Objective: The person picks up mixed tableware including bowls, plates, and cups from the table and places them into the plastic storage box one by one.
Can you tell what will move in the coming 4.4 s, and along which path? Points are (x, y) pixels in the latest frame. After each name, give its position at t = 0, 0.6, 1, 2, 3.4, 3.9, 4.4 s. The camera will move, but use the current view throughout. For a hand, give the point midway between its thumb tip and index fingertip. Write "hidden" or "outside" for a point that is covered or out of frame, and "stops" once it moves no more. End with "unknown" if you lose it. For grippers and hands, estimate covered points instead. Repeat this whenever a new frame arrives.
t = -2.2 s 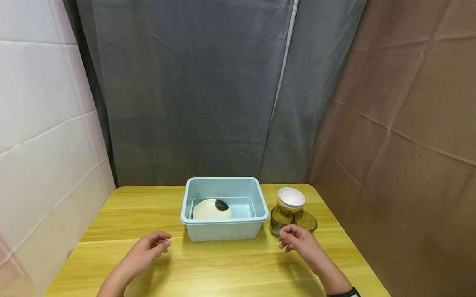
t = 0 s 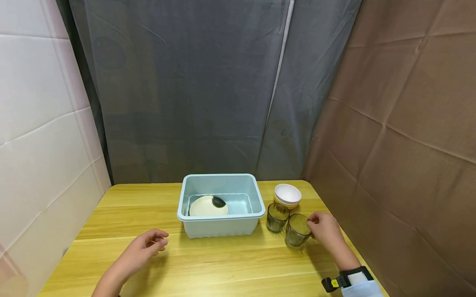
smoky glass cup: (298, 230) (271, 242) (252, 249) (219, 252) (207, 252) (207, 236) (216, 209)
left hand: (173, 238) (186, 242) (200, 247) (217, 242) (203, 242) (204, 225) (212, 200)
right hand: (314, 223) (287, 233) (266, 238) (235, 241) (236, 244) (241, 250) (242, 251)

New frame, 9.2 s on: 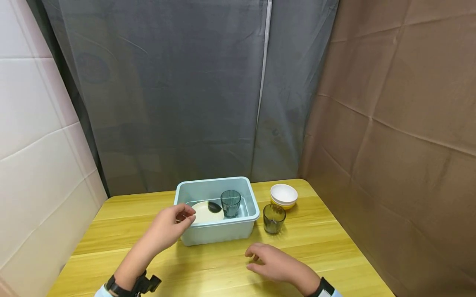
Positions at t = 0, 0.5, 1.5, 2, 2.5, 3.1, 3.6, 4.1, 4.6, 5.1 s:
smoky glass cup: (274, 219) (274, 219) (274, 219) (274, 219) (274, 219) (274, 220) (276, 224) (266, 239) (247, 251) (231, 256)
left hand: (200, 217) (198, 251) (195, 261) (195, 261) (193, 262) (193, 265) (192, 264) (194, 262) (197, 261) (201, 258)
right hand: (251, 264) (252, 263) (275, 240) (289, 214) (287, 212) (288, 213) (290, 217) (281, 229) (261, 240) (245, 244)

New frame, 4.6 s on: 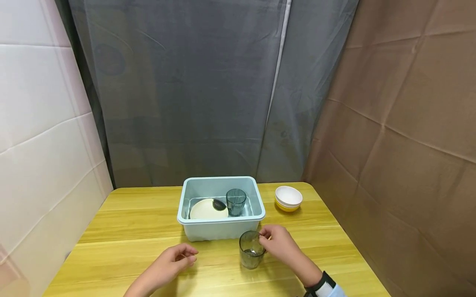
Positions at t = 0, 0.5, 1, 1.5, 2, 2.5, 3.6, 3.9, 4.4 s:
smoky glass cup: (252, 249) (236, 253) (225, 257) (220, 258) (217, 258) (216, 258) (208, 260) (205, 253) (207, 227)
left hand: (201, 256) (205, 254) (214, 249) (219, 249) (214, 249) (212, 249) (205, 248) (203, 242) (207, 215)
right hand: (265, 240) (249, 243) (238, 246) (234, 246) (231, 247) (228, 247) (231, 250) (236, 254) (239, 256)

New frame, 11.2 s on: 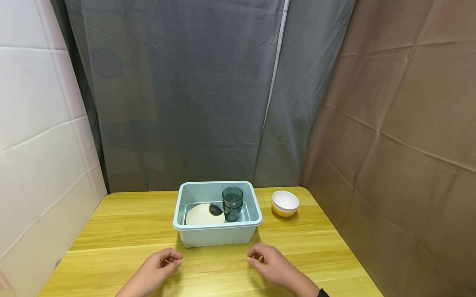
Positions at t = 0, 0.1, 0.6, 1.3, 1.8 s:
right hand: (253, 260) (253, 259) (270, 239) (301, 196) (299, 199)

